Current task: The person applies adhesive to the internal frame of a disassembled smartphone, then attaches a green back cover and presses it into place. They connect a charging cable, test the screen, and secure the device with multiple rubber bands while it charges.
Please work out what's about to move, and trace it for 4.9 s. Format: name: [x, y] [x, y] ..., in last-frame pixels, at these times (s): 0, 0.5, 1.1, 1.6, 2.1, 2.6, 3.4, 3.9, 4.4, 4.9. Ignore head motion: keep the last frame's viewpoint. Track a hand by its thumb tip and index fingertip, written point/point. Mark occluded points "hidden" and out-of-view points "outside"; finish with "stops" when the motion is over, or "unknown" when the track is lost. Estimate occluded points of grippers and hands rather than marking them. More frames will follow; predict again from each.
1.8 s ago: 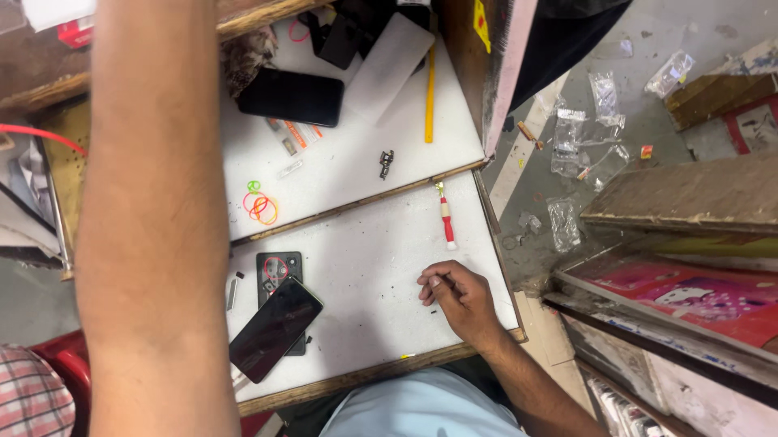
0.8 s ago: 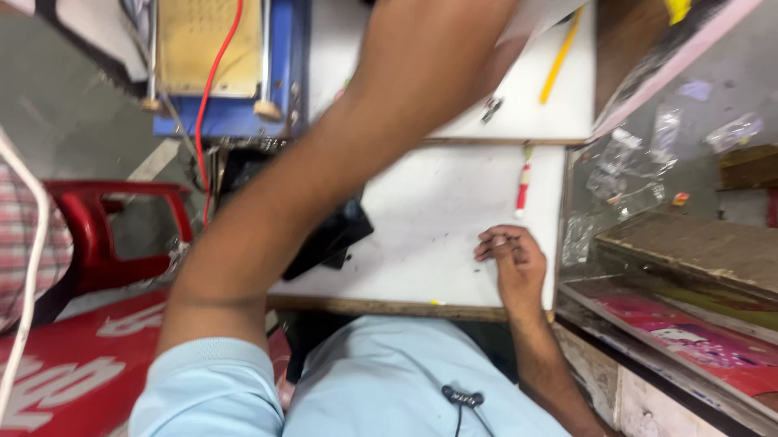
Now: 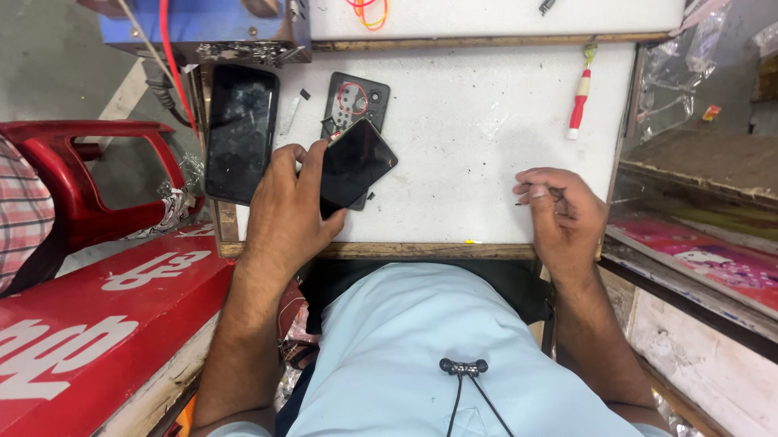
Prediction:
green-edged smartphone with open back: [350, 169] [457, 175] [458, 166] [452, 180] [460, 179] [380, 123] [431, 165] [455, 179] stops
phone back cover: [356, 112] [356, 112] [356, 112] [356, 112] [356, 112] [356, 112] [356, 112] [356, 112] [356, 112] [352, 132]
SIM tray with red card: [329, 126] [329, 126] [329, 126] [396, 125] [364, 119] stops
left hand: [346, 214]/[321, 138] [451, 232]/[422, 138] [445, 199]/[409, 133] [399, 136]/[398, 104] [413, 213]/[414, 175] [322, 176]/[322, 145] [361, 204]/[382, 179] [408, 213]/[416, 190] [356, 108]/[348, 95] [374, 167]/[335, 110]
right hand: [536, 184]/[529, 176] [477, 202]/[468, 206] [477, 187]/[468, 174] [478, 190]/[468, 177] [482, 196]/[470, 176] [529, 185]/[505, 170] [562, 97]/[550, 72] [546, 165]/[546, 143] [535, 174]/[536, 156] [508, 164]/[500, 153]

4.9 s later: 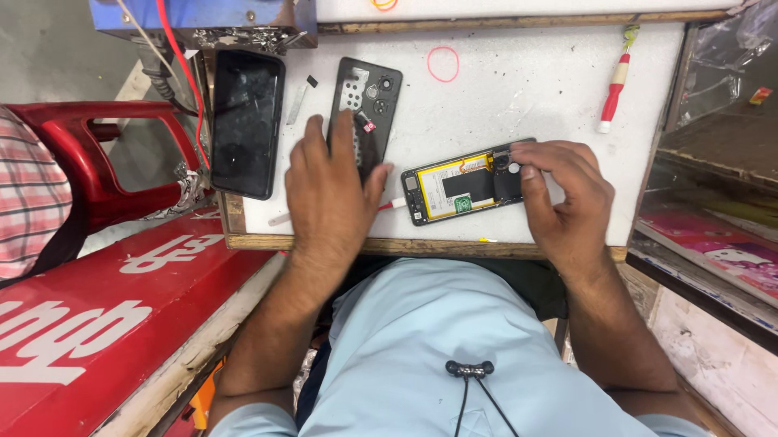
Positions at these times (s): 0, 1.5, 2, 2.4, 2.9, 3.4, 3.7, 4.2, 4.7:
phone back cover: [362, 127] [388, 114] stops
red charging cable: [199, 127] [151, 213] [173, 174] stops
metal tweezers: [280, 220] [280, 220] [306, 202] [298, 182] [288, 157] stops
white and green adhesive tube: hidden hidden hidden hidden [574, 0] [403, 235] [419, 260] [320, 249] [371, 235]
white pin cap: hidden hidden hidden hidden hidden [468, 219] [485, 272] [538, 208] [595, 137]
left hand: [385, 164]/[346, 104] [197, 250]/[194, 241] [265, 200]/[256, 180] [305, 166]/[299, 161] [405, 237]/[399, 201] [399, 254]/[390, 215] [397, 254]/[404, 237] [286, 236]/[296, 224] [348, 239]/[341, 226]

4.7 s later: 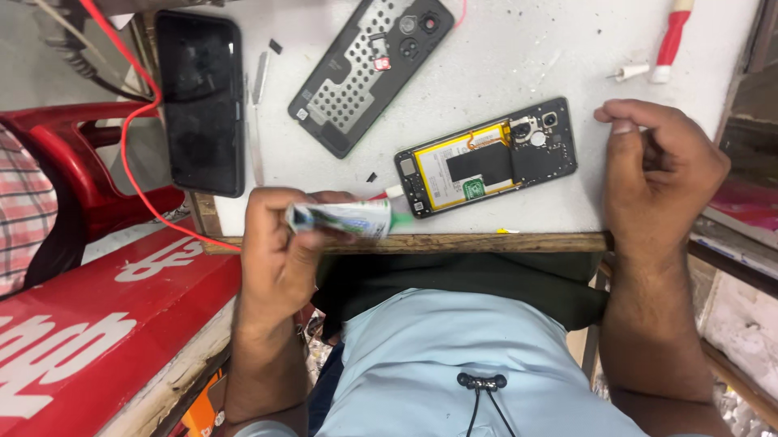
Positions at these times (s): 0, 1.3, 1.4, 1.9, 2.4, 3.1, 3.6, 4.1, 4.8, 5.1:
white and green adhesive tube: [346, 220] [400, 238] [401, 238] [401, 238] [398, 240] [392, 239] [388, 230] [384, 225] [379, 217] [378, 212]
left hand: [314, 226]/[311, 210] [379, 233]/[392, 223] [379, 232]/[392, 224] [376, 233]/[391, 223] [373, 237]/[388, 225] [366, 236]/[382, 225] [362, 230]/[377, 220] [354, 226]/[372, 216] [346, 217]/[367, 206] [341, 216]/[365, 202]
right hand: [621, 120]/[612, 106] [625, 115]/[614, 109] [626, 116]/[613, 113] [626, 116]/[617, 111] [625, 116]/[618, 118] stops

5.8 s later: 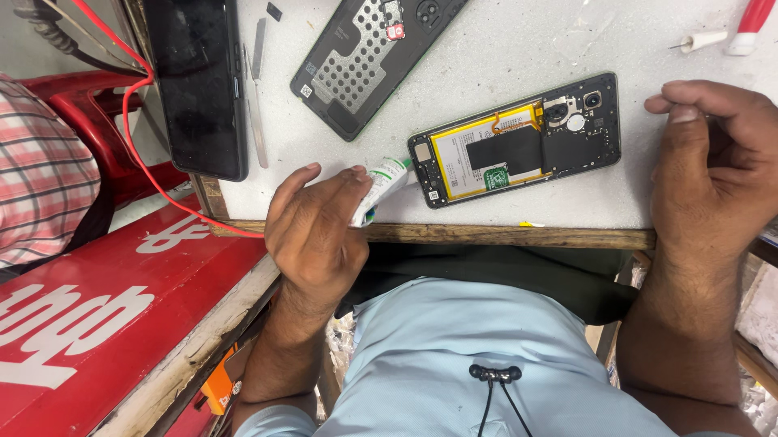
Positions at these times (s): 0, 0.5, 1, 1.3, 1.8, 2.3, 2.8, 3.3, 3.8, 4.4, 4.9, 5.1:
white and green adhesive tube: [379, 188] [376, 175] [376, 167] [383, 162] [394, 160] [410, 153] [425, 148] [444, 139] [461, 128] [477, 120] [492, 113] [499, 111]
left hand: [336, 202]/[361, 173] [332, 190]/[356, 161] [335, 181]/[357, 151] [338, 177]/[364, 146] [347, 177]/[377, 144] [359, 172]/[393, 136] [376, 162]/[410, 129] [389, 153]/[428, 121] [407, 135]/[446, 111] [420, 129]/[464, 103] [429, 124]/[479, 97] [439, 117]/[488, 92]
right hand: [682, 104]/[677, 101] [690, 104]/[680, 97] [687, 108]/[678, 101] [684, 105]/[676, 101] [678, 106]/[668, 102] [678, 104]/[669, 100] [679, 104]/[668, 97] [676, 101]/[662, 100] [682, 97]/[665, 93] stops

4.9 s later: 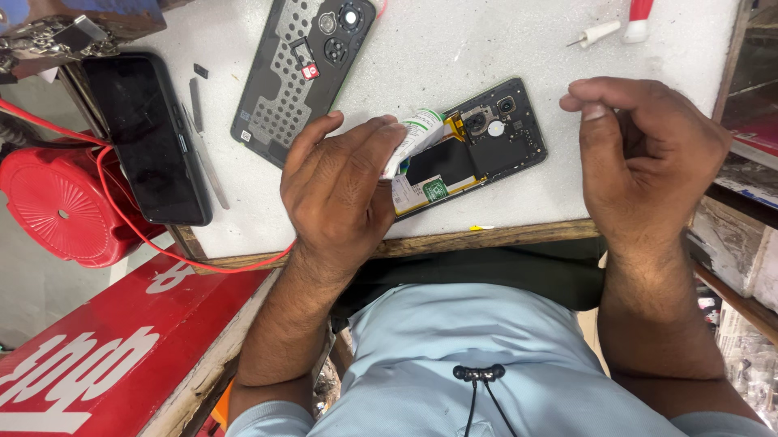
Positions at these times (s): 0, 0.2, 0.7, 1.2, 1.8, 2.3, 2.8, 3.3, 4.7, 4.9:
white and green adhesive tube: [415, 137] [421, 134] [442, 120] [460, 110] [484, 99] [498, 92] [505, 108] [511, 131] [529, 175] [526, 180]
left hand: [361, 154]/[394, 127] [369, 146]/[402, 120] [392, 129]/[427, 103] [405, 116]/[442, 91] [437, 97]/[472, 78] [456, 91]/[483, 75] [465, 106]/[493, 91] [475, 127]/[497, 113] [496, 172]/[518, 156] [495, 177]/[516, 161]
right hand: [595, 97]/[584, 88] [594, 97]/[583, 88] [596, 97]/[582, 89] [592, 95]/[583, 87] [609, 95]/[596, 87] [607, 90]/[595, 82] [607, 86]/[593, 84] [604, 101]/[595, 92] [606, 84]/[593, 78] [609, 95]/[597, 84]

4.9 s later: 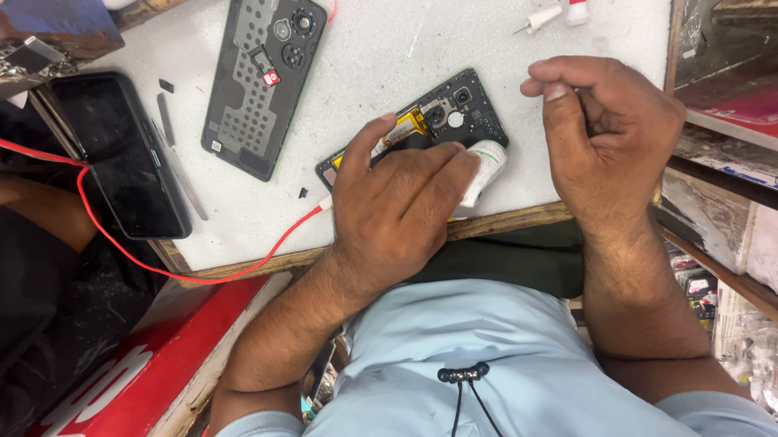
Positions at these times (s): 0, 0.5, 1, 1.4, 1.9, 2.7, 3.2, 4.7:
white and green adhesive tube: [481, 170] [465, 176] [448, 187] [435, 194] [419, 208] [393, 222] [378, 235] [346, 248]
left hand: [452, 170]/[469, 153] [443, 179]/[454, 167] [424, 185]/[433, 173] [408, 190]/[421, 182] [391, 204]/[404, 193] [363, 222]/[376, 210] [351, 231]/[360, 219] [314, 258]/[324, 241]
right hand: [557, 81]/[544, 70] [559, 74]/[545, 64] [565, 76]/[551, 69] [565, 73]/[551, 66] [562, 71]/[547, 67] [566, 74]/[552, 70] [572, 68]/[564, 69] [605, 85]/[585, 76]

